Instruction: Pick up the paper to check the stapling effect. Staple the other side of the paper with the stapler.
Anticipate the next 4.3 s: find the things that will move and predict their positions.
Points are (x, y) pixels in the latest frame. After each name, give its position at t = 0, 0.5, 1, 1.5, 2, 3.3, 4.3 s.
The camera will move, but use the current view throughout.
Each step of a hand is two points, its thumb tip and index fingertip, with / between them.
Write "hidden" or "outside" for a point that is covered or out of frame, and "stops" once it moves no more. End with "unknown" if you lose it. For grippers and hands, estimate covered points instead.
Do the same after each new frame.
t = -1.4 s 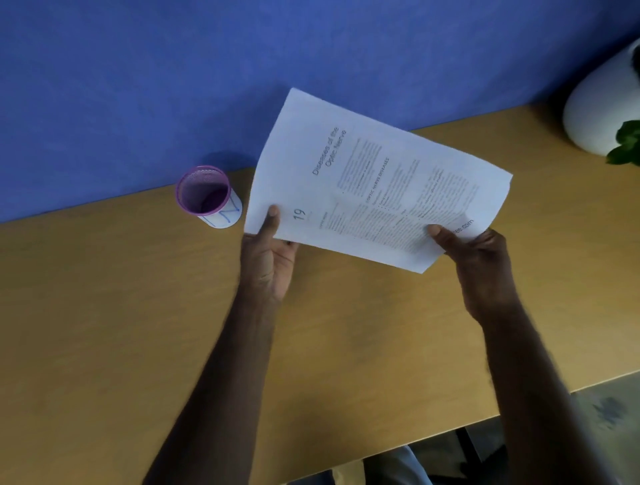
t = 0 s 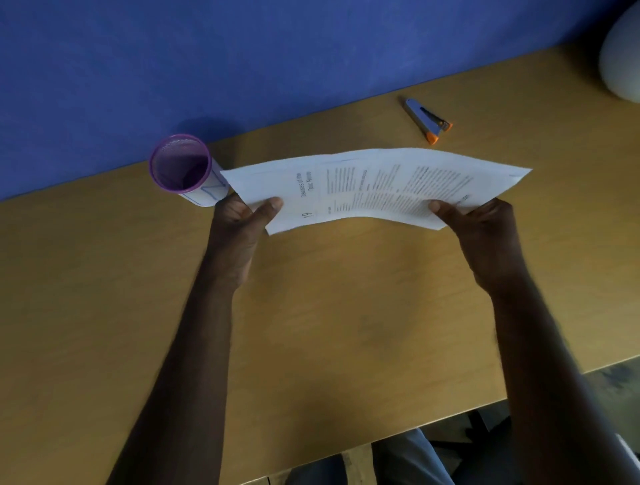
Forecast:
printed white paper sheets: (370, 186) (371, 187) (377, 188) (353, 219) (352, 256) (356, 256) (324, 301)
blue and orange stapler: (426, 120) (426, 120) (426, 120) (426, 120) (426, 120) (432, 129) (366, 214)
left hand: (281, 201)/(285, 179) (290, 208)/(290, 190) (302, 202)/(299, 186) (282, 200)/(297, 199) (297, 213)/(309, 224) (300, 217)/(311, 228) (310, 239)/(311, 239)
right hand: (432, 205)/(437, 181) (427, 208)/(430, 188) (409, 258)/(409, 242) (424, 269)/(424, 258) (425, 241)/(424, 233) (419, 120)/(430, 116) (340, 238)/(344, 205)

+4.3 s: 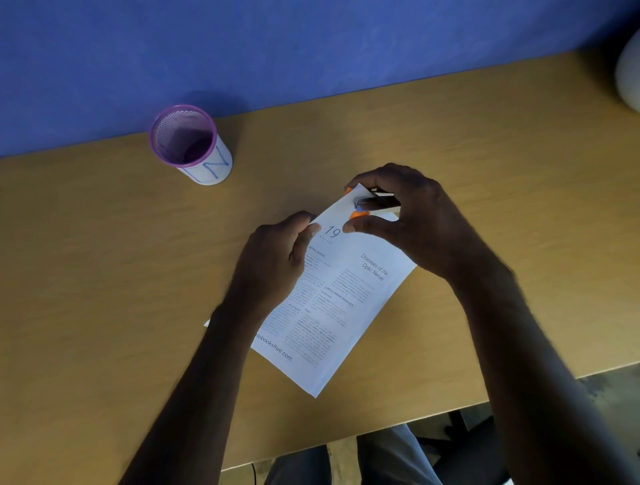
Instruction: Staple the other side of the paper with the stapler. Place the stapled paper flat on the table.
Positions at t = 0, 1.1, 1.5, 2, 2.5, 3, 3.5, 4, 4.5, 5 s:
printed white paper sheets: (325, 290) (326, 263) (338, 252) (343, 244) (351, 248) (348, 249) (331, 208) (325, 205) stops
blue and orange stapler: (376, 204) (396, 165) (423, 118) (425, 108) (429, 114) stops
left hand: (315, 226)/(315, 226) (277, 211)/(280, 230) (286, 205)/(291, 222) (291, 200)/(298, 214) (295, 207)/(309, 217) (284, 235)/(295, 246) (278, 235)/(281, 236) (277, 233)/(268, 231) (278, 239)/(270, 220) (279, 243)/(268, 220)
right hand: (348, 226)/(353, 192) (377, 165)/(391, 148) (426, 124)/(429, 106) (427, 116)/(441, 85) (415, 225)/(421, 214) (404, 273)/(410, 254) (392, 221)/(394, 196) (379, 228)/(386, 200) stops

